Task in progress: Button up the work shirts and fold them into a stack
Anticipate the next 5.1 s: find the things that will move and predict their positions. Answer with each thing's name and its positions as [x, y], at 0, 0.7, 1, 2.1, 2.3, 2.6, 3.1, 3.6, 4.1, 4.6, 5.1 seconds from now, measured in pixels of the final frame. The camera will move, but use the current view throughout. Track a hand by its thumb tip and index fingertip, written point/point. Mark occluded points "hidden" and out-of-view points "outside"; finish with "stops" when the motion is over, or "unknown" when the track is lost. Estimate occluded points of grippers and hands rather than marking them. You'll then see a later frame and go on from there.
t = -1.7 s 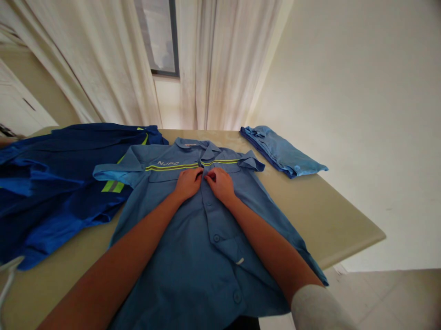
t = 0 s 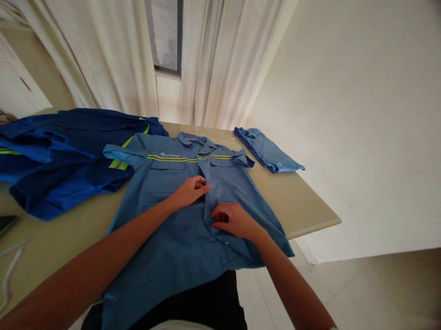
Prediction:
left hand: [212, 186]/[208, 188] [216, 198]/[207, 205] [215, 197]/[210, 202] unknown
right hand: [212, 224]/[212, 219] [212, 210]/[213, 214] [211, 211]/[211, 214] [266, 234]/[269, 221] [264, 226]/[270, 214] [256, 187]/[263, 176] [268, 162]/[266, 158] [248, 166]/[252, 158] [265, 148]/[260, 153] [259, 154]/[265, 151] [242, 160]/[245, 159]

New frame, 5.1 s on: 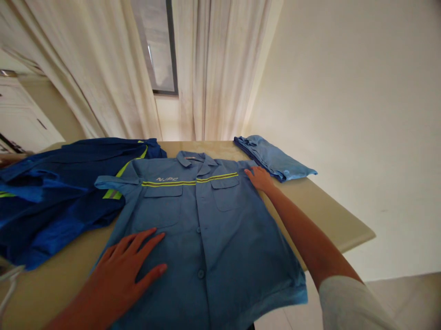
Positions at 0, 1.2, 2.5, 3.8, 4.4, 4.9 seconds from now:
light blue work shirt with yellow chest stripes: [198, 229] [197, 217] [199, 217] stops
left hand: [160, 256]/[164, 231] [179, 175]/[181, 175] [198, 183]/[200, 184] [197, 185]/[199, 185] [195, 184]/[198, 184] [199, 183]/[196, 180]
right hand: [244, 171]/[248, 169] [197, 187]/[204, 184] [202, 179]/[203, 187] [203, 184]/[203, 185] stops

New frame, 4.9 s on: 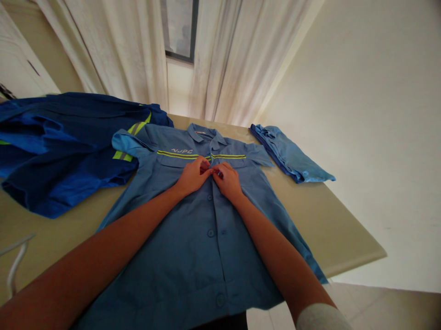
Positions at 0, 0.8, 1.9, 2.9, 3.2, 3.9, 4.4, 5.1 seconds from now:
left hand: [212, 170]/[209, 166] [211, 174]/[211, 173] [211, 201]/[211, 200] [213, 198]/[217, 199] [215, 197]/[216, 198] [217, 195]/[218, 194] [215, 192]/[219, 191] [215, 196]/[216, 192]
right hand: [213, 172]/[211, 172] [213, 170]/[214, 172] [221, 191]/[218, 185] [223, 193]/[221, 193] [222, 198]/[221, 193] [223, 192]/[222, 193] stops

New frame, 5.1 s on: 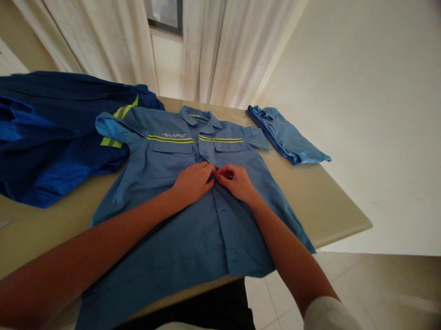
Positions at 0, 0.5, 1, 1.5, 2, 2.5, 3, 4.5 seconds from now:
left hand: [212, 180]/[213, 176] [214, 177]/[211, 175] [218, 182]/[214, 178] [216, 216]/[219, 216] [225, 216]/[227, 217] [230, 210]/[230, 213] [230, 210]/[231, 205] [228, 211]/[234, 206]
right hand: [216, 177]/[216, 177] [216, 173]/[217, 176] [215, 209]/[224, 205] [235, 216]/[234, 218] [235, 219]/[232, 219] [240, 216]/[234, 217] [234, 216]/[231, 217] [234, 217]/[234, 219]

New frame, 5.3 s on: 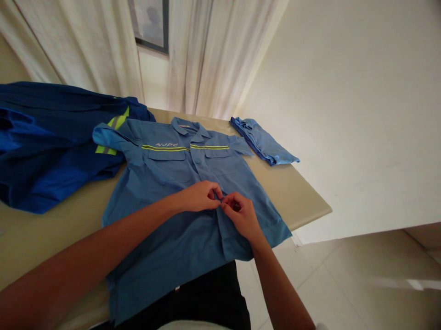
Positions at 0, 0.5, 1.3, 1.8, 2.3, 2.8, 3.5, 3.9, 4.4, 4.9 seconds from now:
light blue work shirt with yellow chest stripes: [200, 198] [199, 196] [203, 197] [196, 200] [196, 211] [194, 209] [193, 197] [194, 206] stops
right hand: [222, 204]/[223, 206] [224, 204]/[224, 204] [243, 196]/[237, 195] [275, 224]/[276, 220] [273, 214]/[274, 210] [211, 166]/[213, 159] [186, 152]/[191, 142] [191, 162]/[195, 150] [192, 161]/[197, 149] [205, 142]/[207, 138]

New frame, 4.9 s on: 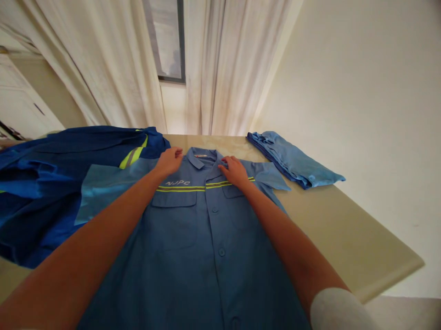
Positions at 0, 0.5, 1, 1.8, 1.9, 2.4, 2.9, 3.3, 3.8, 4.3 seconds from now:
left hand: [182, 155]/[182, 151] [199, 147]/[199, 146] [191, 177]/[196, 175] [160, 162]/[154, 161] [156, 164]/[144, 162] [138, 146]/[126, 150] [113, 146]/[100, 147] [151, 139]/[156, 143] [131, 206]/[139, 196] [124, 206]/[127, 199]
right hand: [219, 165]/[222, 160] [218, 161]/[219, 154] [238, 177]/[228, 173] [185, 184]/[192, 174] [177, 179]/[186, 169] [166, 187]/[163, 177] [163, 177]/[163, 165] [174, 158]/[166, 159] [181, 165]/[183, 160] [184, 168]/[184, 164]

